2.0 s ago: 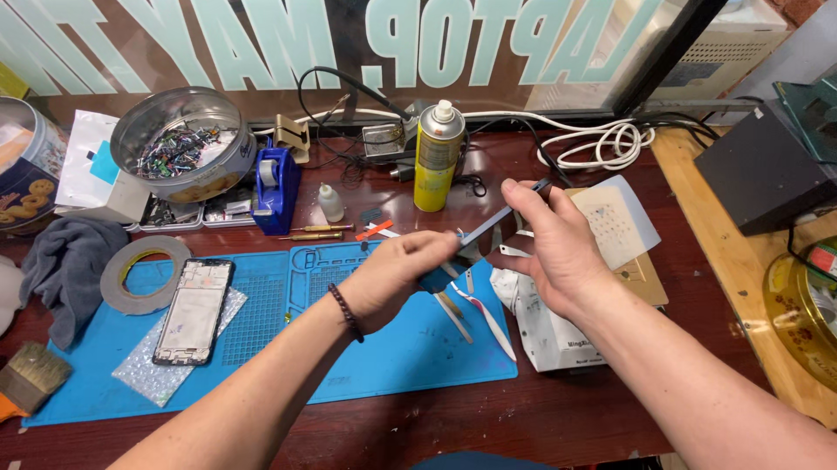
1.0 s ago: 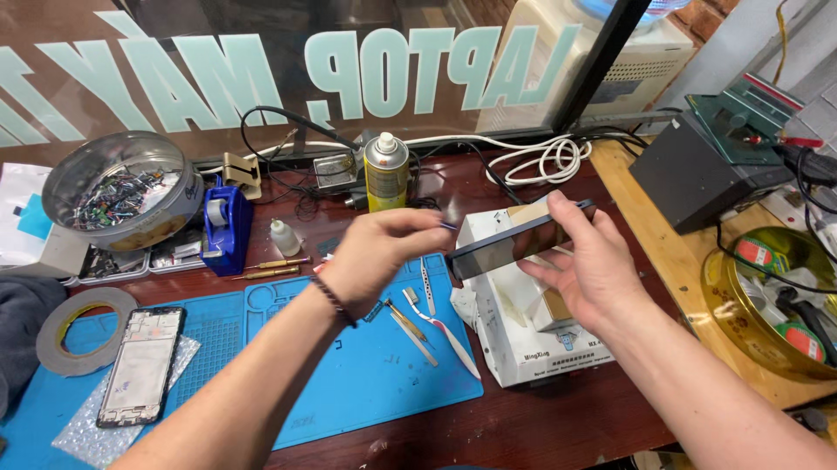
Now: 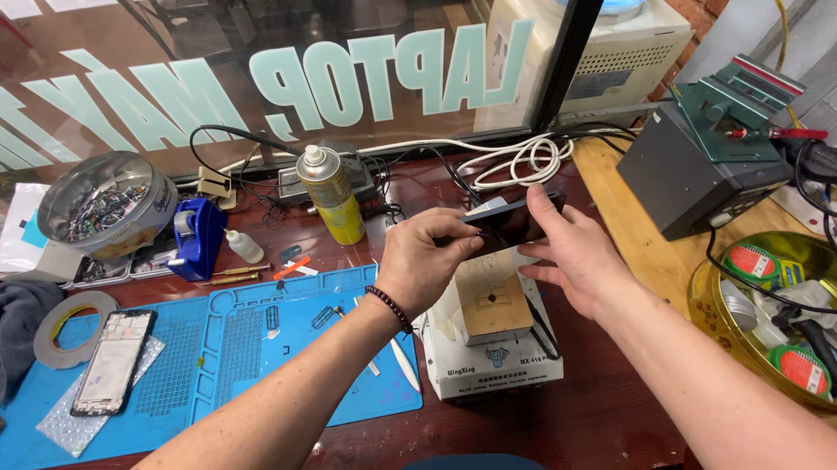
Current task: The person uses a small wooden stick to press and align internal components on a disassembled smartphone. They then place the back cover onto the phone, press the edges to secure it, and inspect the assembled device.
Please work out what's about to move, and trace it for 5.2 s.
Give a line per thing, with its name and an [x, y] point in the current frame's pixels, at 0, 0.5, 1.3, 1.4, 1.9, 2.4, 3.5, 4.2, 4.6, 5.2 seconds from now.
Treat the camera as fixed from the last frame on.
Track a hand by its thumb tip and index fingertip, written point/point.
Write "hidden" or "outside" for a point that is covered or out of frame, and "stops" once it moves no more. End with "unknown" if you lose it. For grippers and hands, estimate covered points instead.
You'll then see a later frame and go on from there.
dark smartphone: [507, 222] [503, 223] [492, 239] [492, 239] [491, 236] [489, 235] [500, 239] [459, 202] [424, 207] [460, 218]
small SIM tray: [448, 230] [471, 227] [565, 192] [559, 191] [545, 204] hidden hidden hidden hidden hidden
left hand: [477, 243]/[473, 233] [474, 241]/[470, 234] [444, 241]/[466, 214] [446, 237]/[469, 212] [444, 237]/[468, 216] [450, 232]/[465, 218] [491, 247]/[489, 242] [451, 189]/[467, 198] [409, 164]/[466, 192] [456, 198]/[461, 201]
right hand: [536, 193]/[527, 212] [483, 240]/[479, 224] [572, 192]/[566, 181] [568, 192]/[558, 177] [551, 198]/[545, 190] [540, 206]/[544, 196] [580, 199]/[552, 212] [498, 192]/[486, 198] [476, 300]/[478, 264] [490, 204]/[472, 204]

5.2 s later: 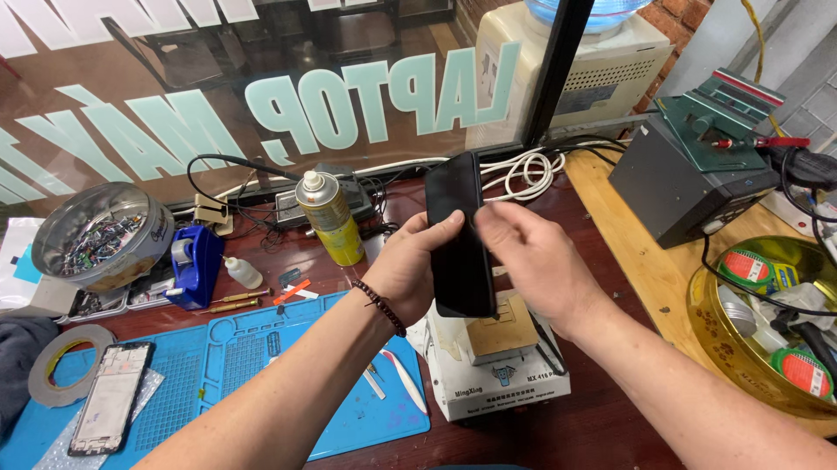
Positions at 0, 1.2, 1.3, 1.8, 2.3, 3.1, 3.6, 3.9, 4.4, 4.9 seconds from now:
dark smartphone: [459, 235] [493, 268] [495, 261] [498, 247] [451, 219] [325, 297] [296, 293] [315, 312] [296, 300] [282, 300]
small white wipe: [417, 337] [417, 337] [417, 337] [417, 337] [417, 337] hidden hidden [394, 302] [362, 287] [371, 183]
left hand: [455, 215]/[460, 218] [461, 213]/[469, 202] [453, 216]/[458, 196] [470, 203]/[476, 189] [420, 184]/[432, 185] [315, 248]/[338, 280] [295, 245]/[319, 273] [311, 256]/[340, 279] [288, 242]/[327, 263] [268, 243]/[303, 258]
right hand: [490, 221]/[470, 221] [485, 226]/[482, 219] [489, 217]/[481, 213] [502, 189]/[487, 176] [467, 230]/[453, 234] [430, 312]/[432, 315] [449, 311]/[448, 311] [393, 284]/[395, 278] [362, 295]/[359, 282] [373, 170]/[372, 159]

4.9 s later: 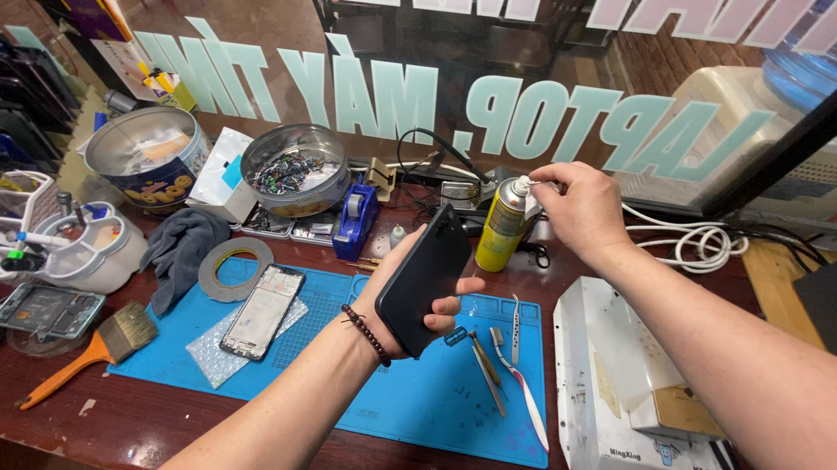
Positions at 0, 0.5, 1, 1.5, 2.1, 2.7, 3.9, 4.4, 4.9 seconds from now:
dark smartphone: [424, 281] [429, 285] [429, 291] [442, 295] [463, 276] [447, 271] [505, 262] [507, 231] [489, 239]
small white wipe: [534, 201] [514, 214] [490, 231] [457, 253] [534, 211] [468, 235] [569, 212] [494, 264] [503, 261]
left hand: [428, 224]/[457, 250] [441, 238]/[462, 264] [438, 252]/[452, 273] [480, 255]/[476, 275] [500, 248]/[506, 275] [513, 253]/[502, 272] [517, 190]/[576, 244] [493, 172]/[547, 203] [471, 196]/[515, 215]
right hand: [536, 188]/[536, 178] [519, 192]/[517, 187] [515, 190]/[514, 184] [469, 257]/[457, 241] [522, 236]/[520, 220] [495, 263]/[484, 248] [590, 199]/[573, 190] [483, 287]/[479, 270] [507, 274]/[502, 255]

